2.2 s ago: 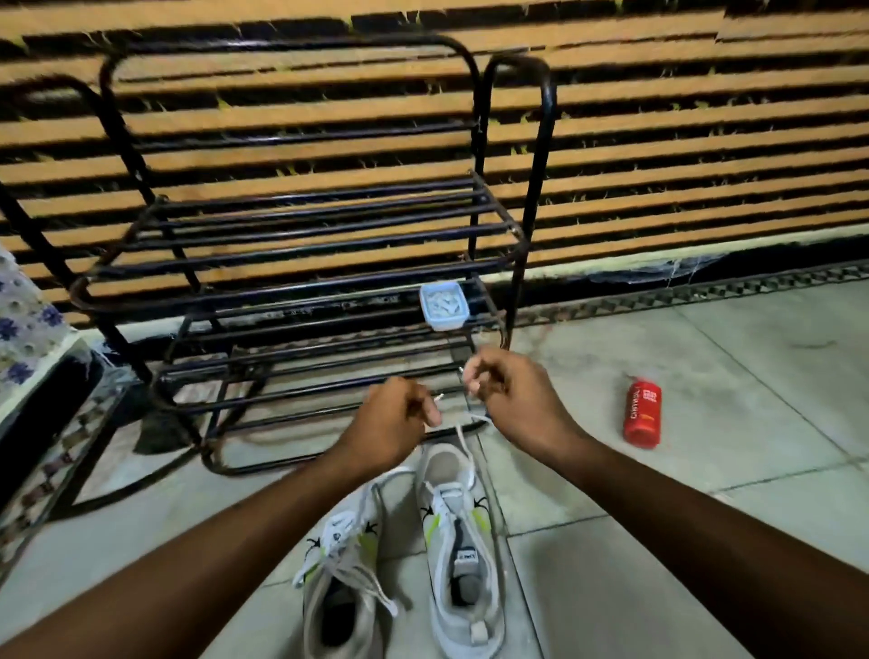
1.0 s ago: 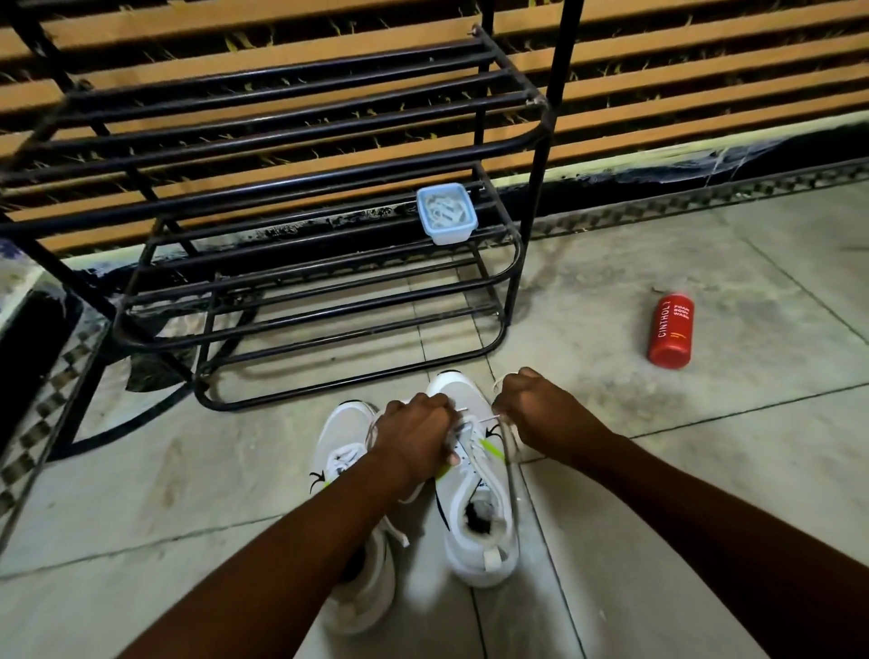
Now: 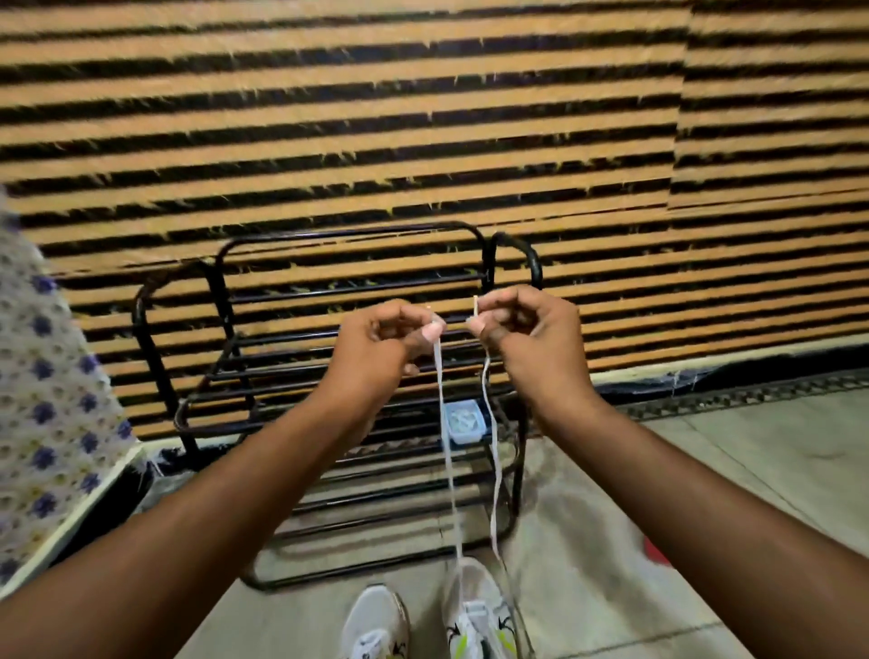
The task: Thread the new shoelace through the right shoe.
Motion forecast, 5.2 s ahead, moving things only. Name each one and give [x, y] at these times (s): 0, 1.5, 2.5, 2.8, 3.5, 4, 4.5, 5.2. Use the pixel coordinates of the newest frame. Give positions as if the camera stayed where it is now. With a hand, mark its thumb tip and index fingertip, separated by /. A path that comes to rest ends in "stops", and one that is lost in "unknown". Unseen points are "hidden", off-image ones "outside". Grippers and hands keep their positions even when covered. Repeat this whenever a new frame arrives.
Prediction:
white shoelace: [472, 496] [471, 489] [474, 600] [486, 614] [476, 619] [473, 617] [471, 601] [467, 506]
white sneaker with neon accents: [479, 622] [479, 622] [479, 622] [484, 634] [484, 645] [482, 654] [481, 641] [481, 641]
left hand: [438, 325]/[441, 326] [438, 323]/[440, 327] [439, 596]/[457, 586] [460, 632]/[466, 604] [450, 627]/[455, 609] [446, 616]/[444, 598] [429, 543]/[446, 533] [446, 342]/[451, 339]
right hand: [473, 322]/[477, 308] [469, 293]/[471, 284] [500, 579]/[486, 571] [485, 629]/[482, 618] [475, 634]/[478, 608] [471, 630]/[477, 608] [507, 550]/[495, 538] [473, 341]/[477, 325]

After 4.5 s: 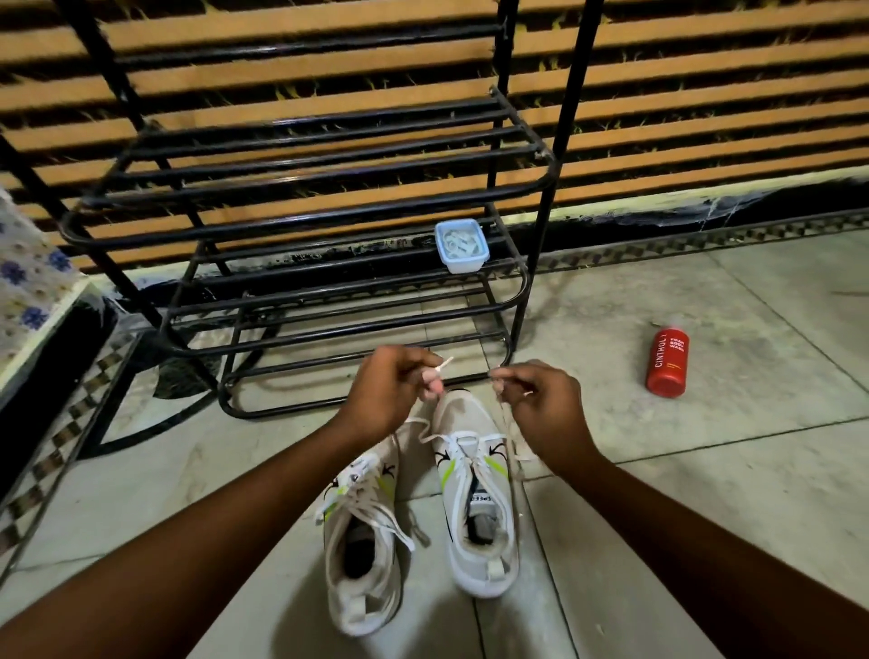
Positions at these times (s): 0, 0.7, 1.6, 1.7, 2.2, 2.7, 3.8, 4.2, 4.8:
white shoelace: [464, 433] [469, 330] [472, 302] [472, 301] [470, 306] [469, 308] [471, 436] [464, 432] [461, 436]
white sneaker with neon accents: [475, 495] [475, 495] [475, 495] [475, 495] [475, 495] [475, 495] [475, 495] [475, 495] [477, 469]
left hand: [419, 378]/[438, 369] [441, 47]/[451, 37] outside outside outside outside [428, 299]/[432, 300] [415, 425]/[429, 421] [475, 478]/[454, 466]
right hand: [507, 385]/[494, 373] [494, 37]/outside outside outside outside outside [482, 255]/[478, 255] [485, 373]/[483, 373] [476, 444]/[469, 446]

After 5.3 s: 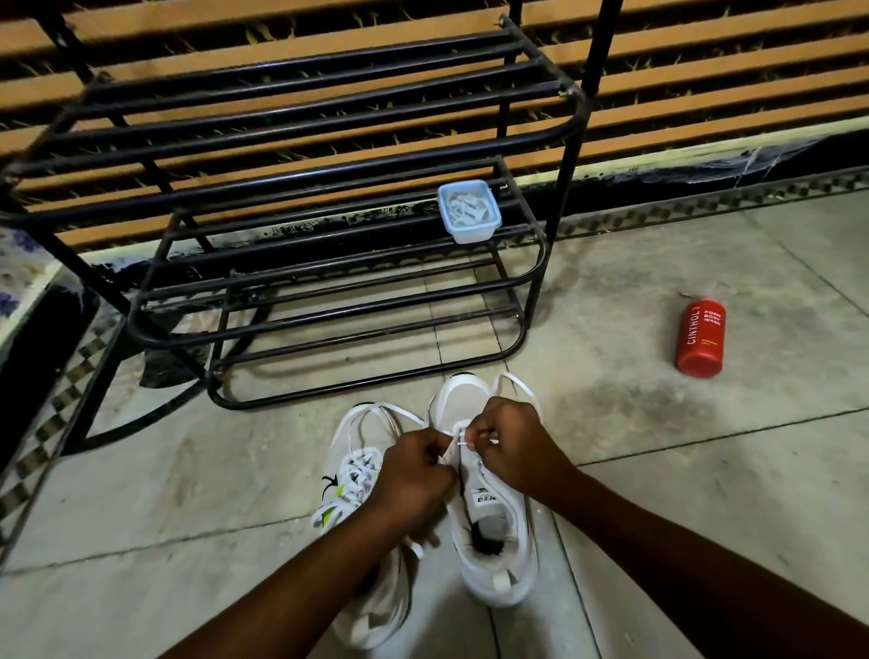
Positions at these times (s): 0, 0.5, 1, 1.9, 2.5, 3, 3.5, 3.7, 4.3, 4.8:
white shoelace: [463, 433] [461, 435] [463, 433] [470, 428] [469, 430] [458, 419] [451, 422] [436, 413] [443, 434] [454, 434]
left hand: [446, 478]/[466, 453] [462, 480]/[470, 456] [468, 476]/[472, 461] [433, 446]/[442, 437] [416, 408]/[424, 385] [434, 360]/[443, 387] [437, 374]/[421, 403] [409, 357]/[373, 358] [421, 421]/[407, 441] [426, 441]/[421, 431]
right hand: [485, 437]/[472, 443] [483, 440]/[476, 446] [488, 439]/[477, 443] [488, 500]/[482, 448] [500, 492]/[508, 458] [498, 478]/[500, 445] [500, 487]/[498, 445] [502, 496]/[495, 451] [482, 467]/[493, 447] [491, 426]/[495, 433]

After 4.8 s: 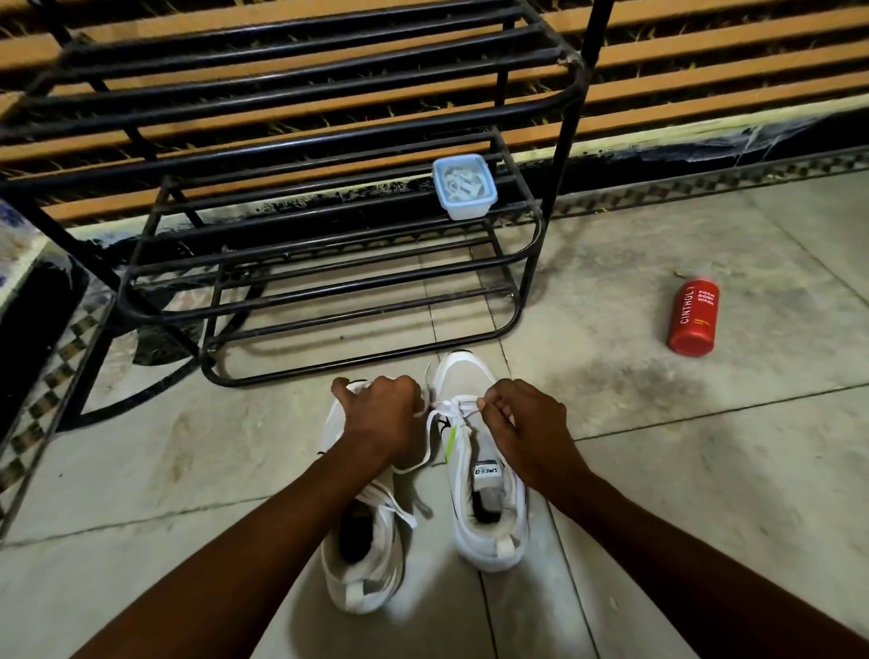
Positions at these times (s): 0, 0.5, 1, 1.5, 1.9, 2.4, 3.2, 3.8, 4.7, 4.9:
white shoelace: [448, 410] [434, 406] [432, 399] [464, 402] [472, 402] [486, 409] [415, 389] stops
left hand: [421, 417]/[415, 408] [424, 342]/[425, 347] [396, 316]/[404, 316] [483, 370]/[482, 364] [446, 396]/[466, 395] [480, 413]/[486, 412] [481, 414]/[490, 418] [475, 415]/[487, 423] [484, 418]/[490, 425] [481, 418]/[491, 425]
right hand: [484, 402]/[489, 409] [452, 353]/[446, 358] [506, 364]/[495, 368] [493, 367]/[498, 347] [486, 439]/[492, 398] [507, 424]/[508, 406] [506, 431]/[507, 405] [506, 435]/[518, 399] [499, 431]/[523, 403] [504, 434]/[525, 403]

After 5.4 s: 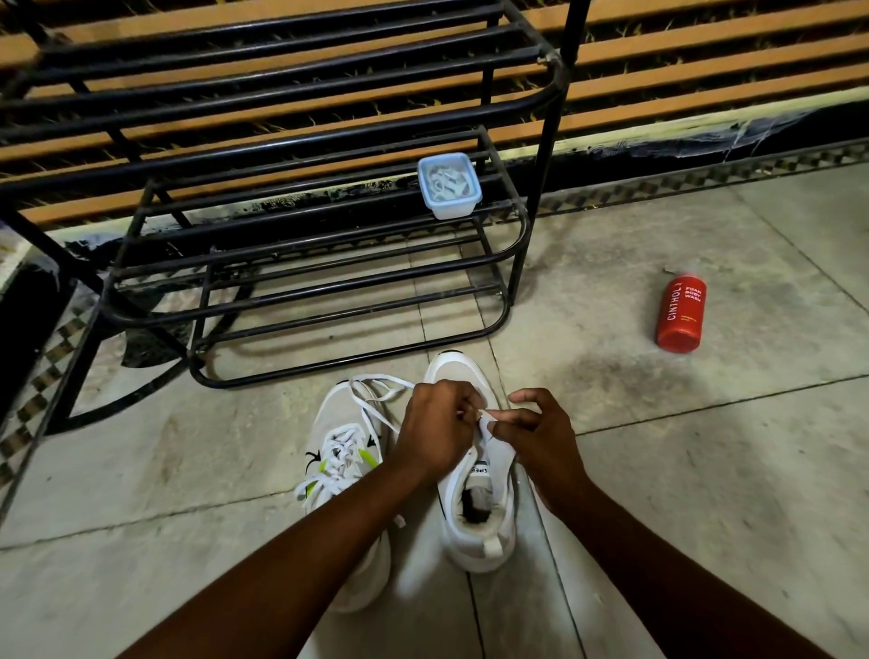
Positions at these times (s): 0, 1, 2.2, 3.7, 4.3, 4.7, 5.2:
white shoelace: [396, 382] [474, 412] [489, 402] [497, 397] [491, 398] [464, 380] [463, 385]
left hand: [463, 411]/[482, 409] [462, 420]/[468, 388] [464, 420]/[462, 399] [458, 433]/[461, 399] [468, 421]/[484, 387] [461, 340]/[469, 340] [410, 354]/[431, 350]
right hand: [489, 427]/[510, 403] [491, 412]/[501, 388] [522, 372]/[526, 379] [515, 372]/[527, 389] [503, 362]/[515, 371] [522, 349]/[526, 362] [553, 428]/[549, 432]

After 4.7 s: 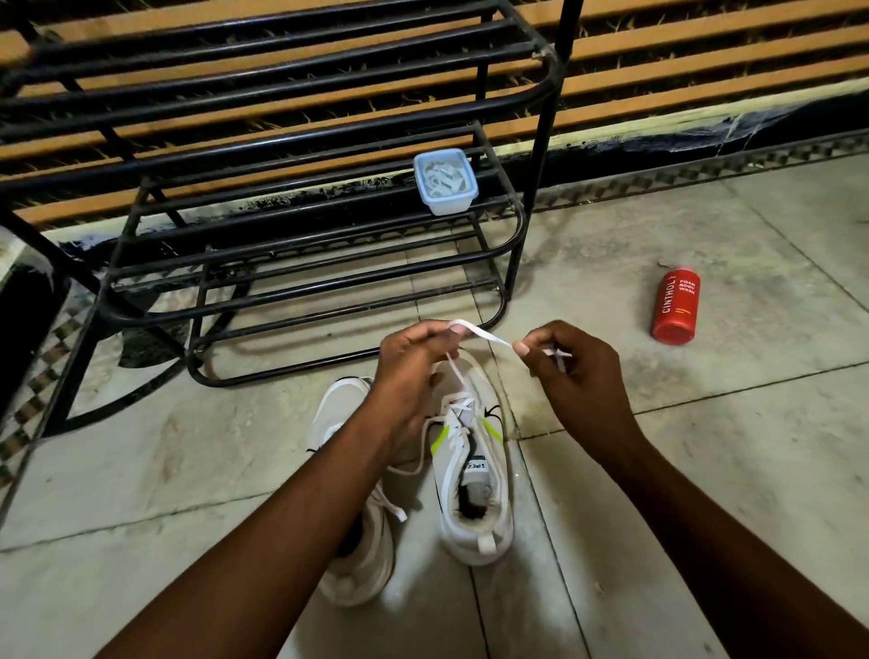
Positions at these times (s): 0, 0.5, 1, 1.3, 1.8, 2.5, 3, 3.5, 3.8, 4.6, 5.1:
white shoelace: [463, 374] [462, 380] [484, 382] [473, 392] [451, 392] stops
left hand: [460, 335]/[468, 335] [409, 349]/[430, 345] [457, 403]/[448, 371] [482, 459]/[460, 412] [426, 445]/[434, 425] [428, 443]/[433, 426] [431, 442]/[433, 429] [433, 444]/[437, 428] [436, 444]/[436, 425] [439, 439]/[439, 424] [429, 427]/[449, 429]
right hand: [520, 343]/[524, 355] [551, 420]/[547, 425] [538, 404]/[538, 404] [503, 404]/[507, 401] [461, 413]/[469, 404] [447, 411]/[463, 407] [445, 415]/[459, 413] [455, 421]/[456, 420] [455, 424]/[457, 421] [467, 412]/[459, 412] [450, 417]/[458, 410]

